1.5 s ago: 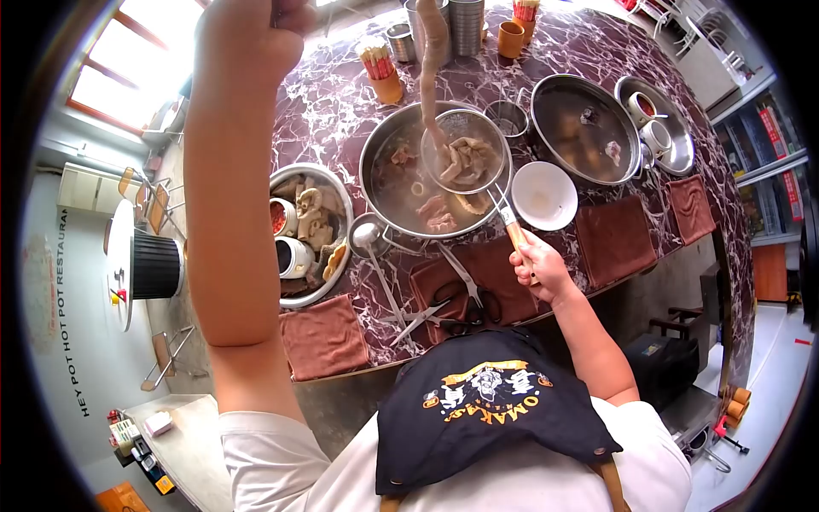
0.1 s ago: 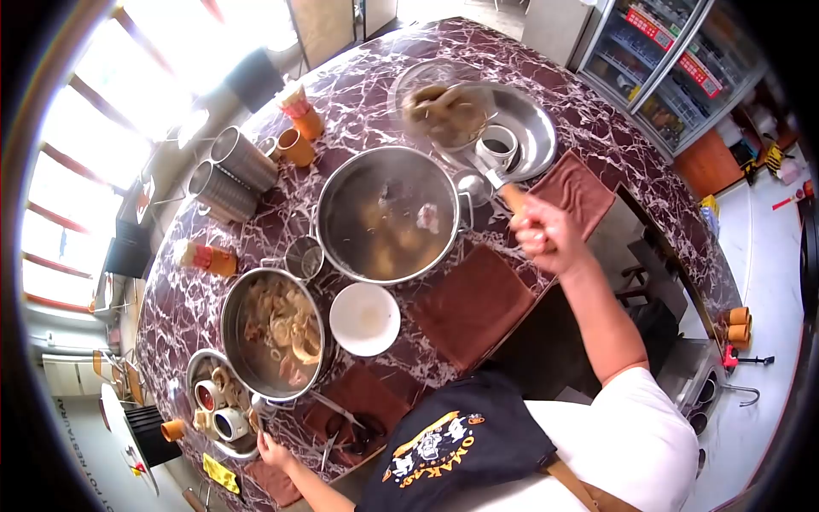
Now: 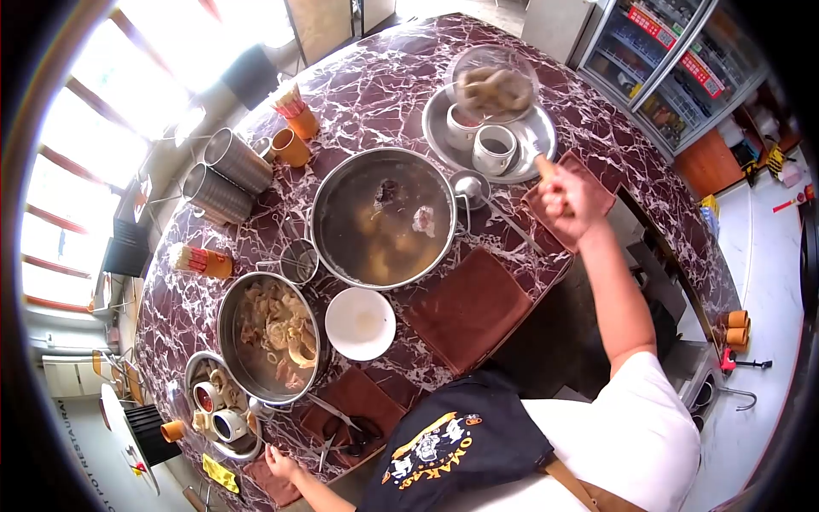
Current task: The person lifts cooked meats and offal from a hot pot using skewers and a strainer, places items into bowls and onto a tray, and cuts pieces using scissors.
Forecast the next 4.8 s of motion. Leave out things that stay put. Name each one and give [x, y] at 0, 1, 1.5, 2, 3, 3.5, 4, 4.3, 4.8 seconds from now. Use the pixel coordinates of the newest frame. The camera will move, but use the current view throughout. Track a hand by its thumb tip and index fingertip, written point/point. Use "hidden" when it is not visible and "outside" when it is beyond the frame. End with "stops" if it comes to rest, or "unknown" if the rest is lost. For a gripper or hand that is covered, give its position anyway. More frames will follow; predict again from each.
wire strainer with wooden handle: [493, 90] [402, 89] [247, 267] [241, 305] [230, 304] [238, 303] [246, 302] stops
two-pronged metal meat fork: [262, 429] [260, 405] [248, 371] [269, 389] [230, 412] [244, 433] [233, 432] [233, 396] [259, 397]
curled yellowish piece of tripe: [301, 343] [301, 343] [301, 343] [301, 343] [224, 381] [237, 415] [225, 419] hidden hidden
left hand: [268, 447]/[265, 443] [267, 432]/[266, 428] [241, 383]/[242, 380] [261, 398]/[263, 395] [239, 427]/[239, 423] [251, 449]/[252, 446] [235, 444]/[235, 441] [231, 417]/[233, 414] [249, 408]/[251, 405]
right hand: [553, 176]/[540, 163] [469, 191]/[464, 181] [341, 350]/[334, 328] [335, 367]/[327, 342] [321, 361]/[315, 338] unknown

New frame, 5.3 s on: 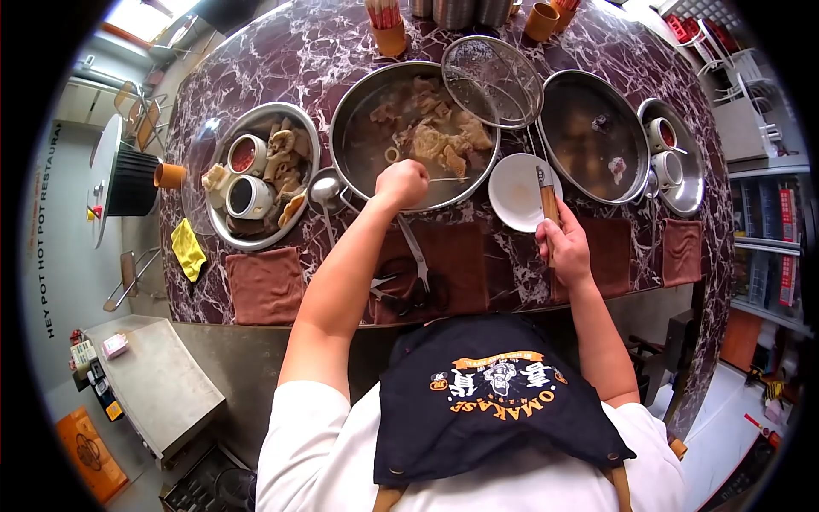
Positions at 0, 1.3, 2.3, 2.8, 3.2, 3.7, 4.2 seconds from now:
wire strainer with wooden handle: [494, 84] [469, 91] [487, 87] [459, 95] [468, 83] [432, 75] [417, 95]
two-pronged metal meat fork: [447, 179] [359, 124] [368, 164] [380, 176] [356, 199] [369, 196] [390, 154]
dark curved strip of offal: hidden hidden hidden [397, 156] [384, 167] stops
left hand: [421, 182]/[421, 183] [355, 150]/[359, 148] [346, 194]/[350, 192] [363, 206]/[365, 204] [333, 217]/[333, 216] [342, 219]/[343, 217] [362, 173]/[362, 172]
right hand: [547, 221]/[548, 195] [532, 219]/[529, 196] [539, 215]/[538, 191] [524, 215]/[522, 191] [531, 201]/[535, 173] [502, 179]/[506, 144] [500, 199]/[503, 171]

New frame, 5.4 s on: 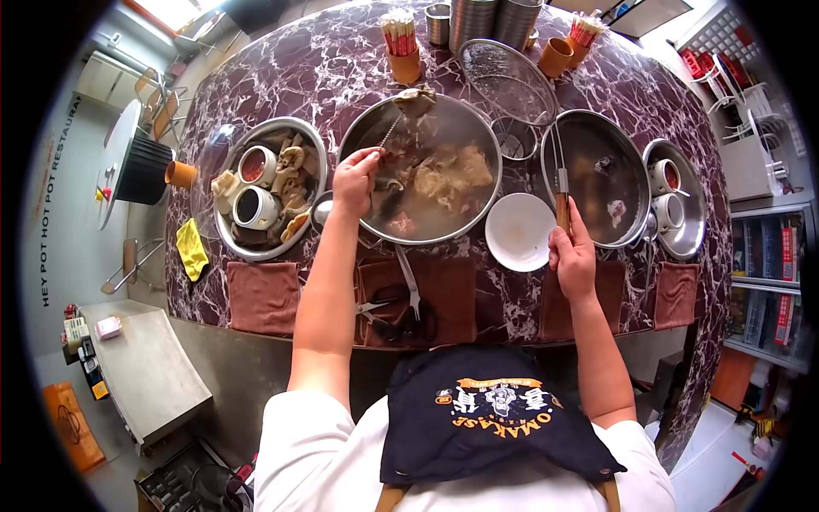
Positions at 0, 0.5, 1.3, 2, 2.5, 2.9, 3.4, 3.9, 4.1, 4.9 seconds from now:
wire strainer with wooden handle: [511, 84] [471, 97] [457, 113] [461, 124] [418, 117] [421, 131] [447, 111] [438, 115] [440, 123] [457, 119]
two-pronged metal meat fork: [390, 131] [346, 136] [283, 189] [301, 195] [367, 192] [363, 176] [380, 171] [403, 203] [406, 224] [384, 214]
grey-beige piece of offal: [413, 101] [375, 104] [292, 172] [292, 183] stops
left hand: [377, 154]/[382, 150] [323, 163]/[331, 158] [277, 203]/[281, 203] [293, 215]/[296, 216] [342, 217]/[341, 215] [341, 199]/[339, 198] [356, 188]/[357, 186] [383, 207]/[389, 205] [385, 228]/[390, 228] [361, 223]/[361, 221]
right hand: [557, 230]/[567, 199] [526, 240]/[537, 208] [510, 252]/[521, 222] [517, 257]/[526, 226] [484, 200]/[487, 171] [510, 218]/[509, 192] [523, 213]/[529, 183] [506, 208]/[511, 182] [510, 218]/[514, 193] [525, 226]/[532, 198]

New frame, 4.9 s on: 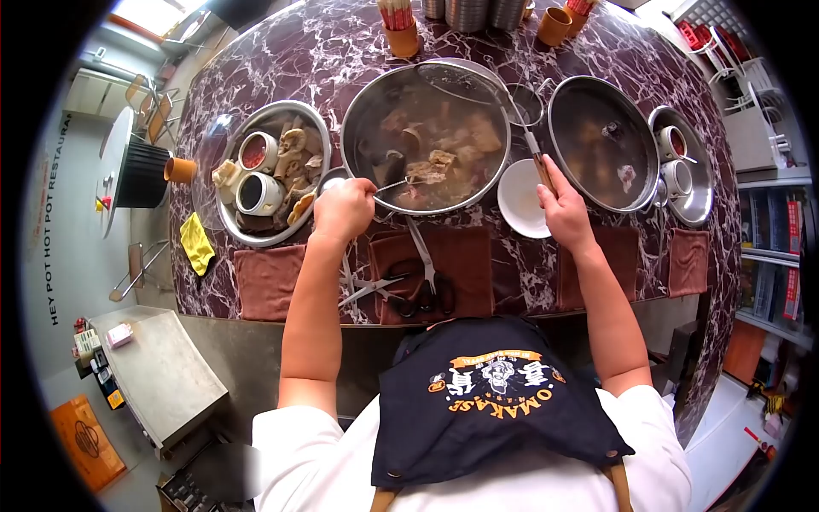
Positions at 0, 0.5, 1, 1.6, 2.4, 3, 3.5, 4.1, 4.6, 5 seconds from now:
wire strainer with wooden handle: [463, 84] [408, 104] [424, 115] [406, 87] [434, 104] [460, 67] [457, 89] [429, 101] [448, 98] [441, 98]
two-pronged metal meat fork: [394, 184] [378, 174] [383, 224] [369, 260] [389, 132] [409, 120] [333, 132] [262, 207] [261, 204] [254, 194]
dark reddish slab of meat: hidden hidden hidden hidden [420, 120] [430, 109] [355, 111] [272, 209] [269, 208] [273, 184]
left hand: [371, 195]/[371, 193] [356, 189]/[358, 187] [360, 257]/[363, 249] [358, 294]/[357, 284] [365, 144]/[368, 144] [394, 143]/[399, 137] [325, 166]/[329, 155] [255, 217]/[259, 215] [253, 221]/[256, 218] [249, 212]/[252, 210]
right hand: [540, 188]/[545, 160] [474, 178]/[472, 146] [533, 215]/[528, 174] [508, 163]/[506, 131] [521, 190]/[516, 168] [538, 210]/[540, 179] [530, 206]/[533, 179] [498, 209]/[504, 183] [510, 213]/[519, 185] [511, 214]/[517, 186]

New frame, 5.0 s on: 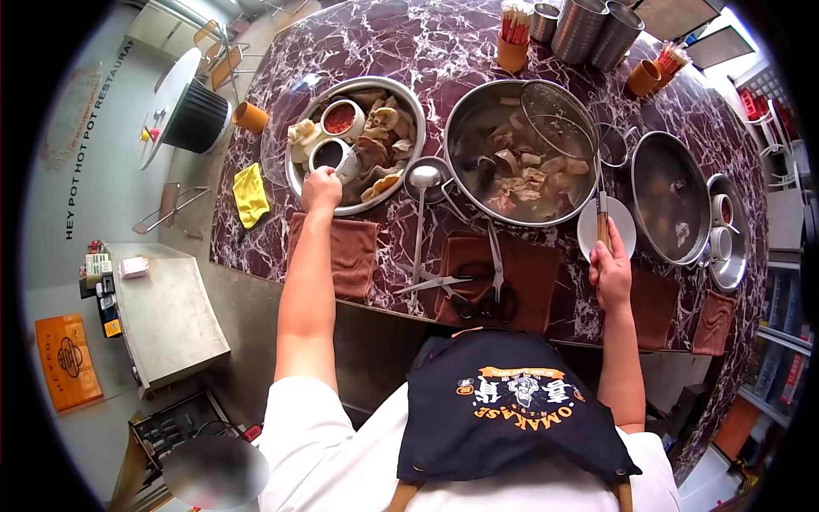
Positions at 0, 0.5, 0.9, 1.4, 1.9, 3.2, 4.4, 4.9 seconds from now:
wire strainer with wooden handle: [561, 122] [595, 121] [604, 121] [642, 107] [614, 109] [579, 115] [612, 125] [552, 97]
two-pronged metal meat fork: [342, 159] [389, 155] [546, 154] [549, 159] [461, 151] [357, 89] [490, 159] [358, 165]
dark reddish slab of meat: [367, 154] [401, 144] [401, 144] [401, 144] hidden hidden hidden hidden
large pale fatty chunk of meat: [576, 166] [576, 166] [576, 166] [572, 151] [493, 130] [384, 124] stops
tan ragged chunk of meat: hidden hidden hidden hidden hidden [536, 172] [532, 134] [375, 152]
left hand: [332, 175]/[333, 174] [371, 177]/[372, 176] [527, 153]/[524, 154] [531, 166]/[534, 168] [438, 174]/[445, 174] [341, 76]/[338, 77] [462, 178]/[473, 176] [349, 194]/[356, 188]
right hand: [600, 243]/[607, 219] [612, 247]/[618, 225] [620, 252]/[627, 229] [650, 251]/[653, 229] [629, 244]/[631, 224] [600, 245]/[607, 223] [624, 253]/[627, 234] [591, 227]/[593, 206]

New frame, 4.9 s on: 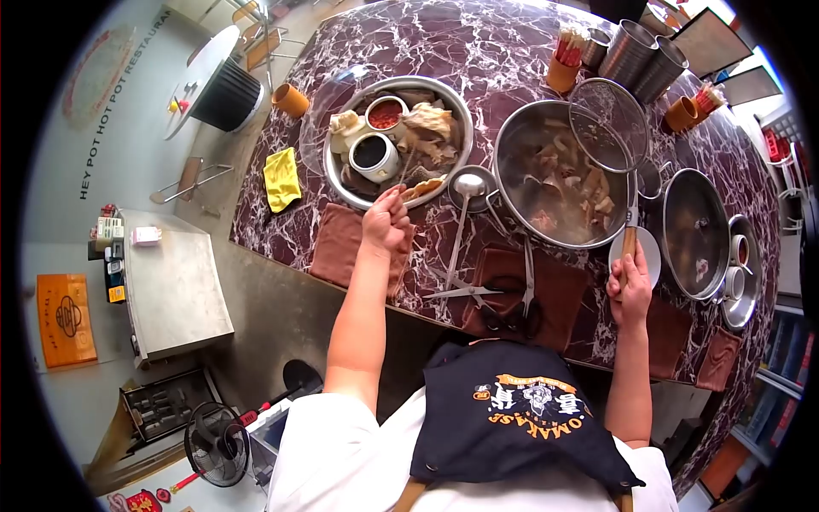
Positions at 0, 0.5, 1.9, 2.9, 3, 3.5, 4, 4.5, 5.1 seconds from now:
wire strainer with wooden handle: [608, 127] [614, 141] [635, 164] [637, 158] [630, 154] [631, 159] [634, 151] [590, 138] [629, 157]
two-pronged metal meat fork: [408, 164] [397, 198] [545, 157] [552, 166] [558, 157] [543, 153] [569, 158] [535, 169] [536, 145]
tan ragged chunk of meat: [429, 154] [410, 166] [422, 165] stops
small lobed brown piece of offal: hidden hidden [569, 165] [570, 153] [570, 169] [570, 169] [570, 169] [570, 169] [604, 148]
left hand: [395, 192]/[404, 187] [390, 214]/[393, 215] [528, 157]/[525, 158] [531, 176]/[532, 172] [531, 175]/[532, 171] [528, 147]/[526, 149] [544, 178]/[545, 176] [521, 172]/[522, 171] [515, 171]/[516, 166]
right hand: [629, 255]/[631, 235] [628, 265]/[633, 244] [641, 287]/[647, 267] [640, 270]/[643, 251] [637, 264]/[639, 247] [640, 274]/[644, 255] [642, 267]/[645, 248] [610, 241]/[620, 222] [648, 269]/[640, 248]

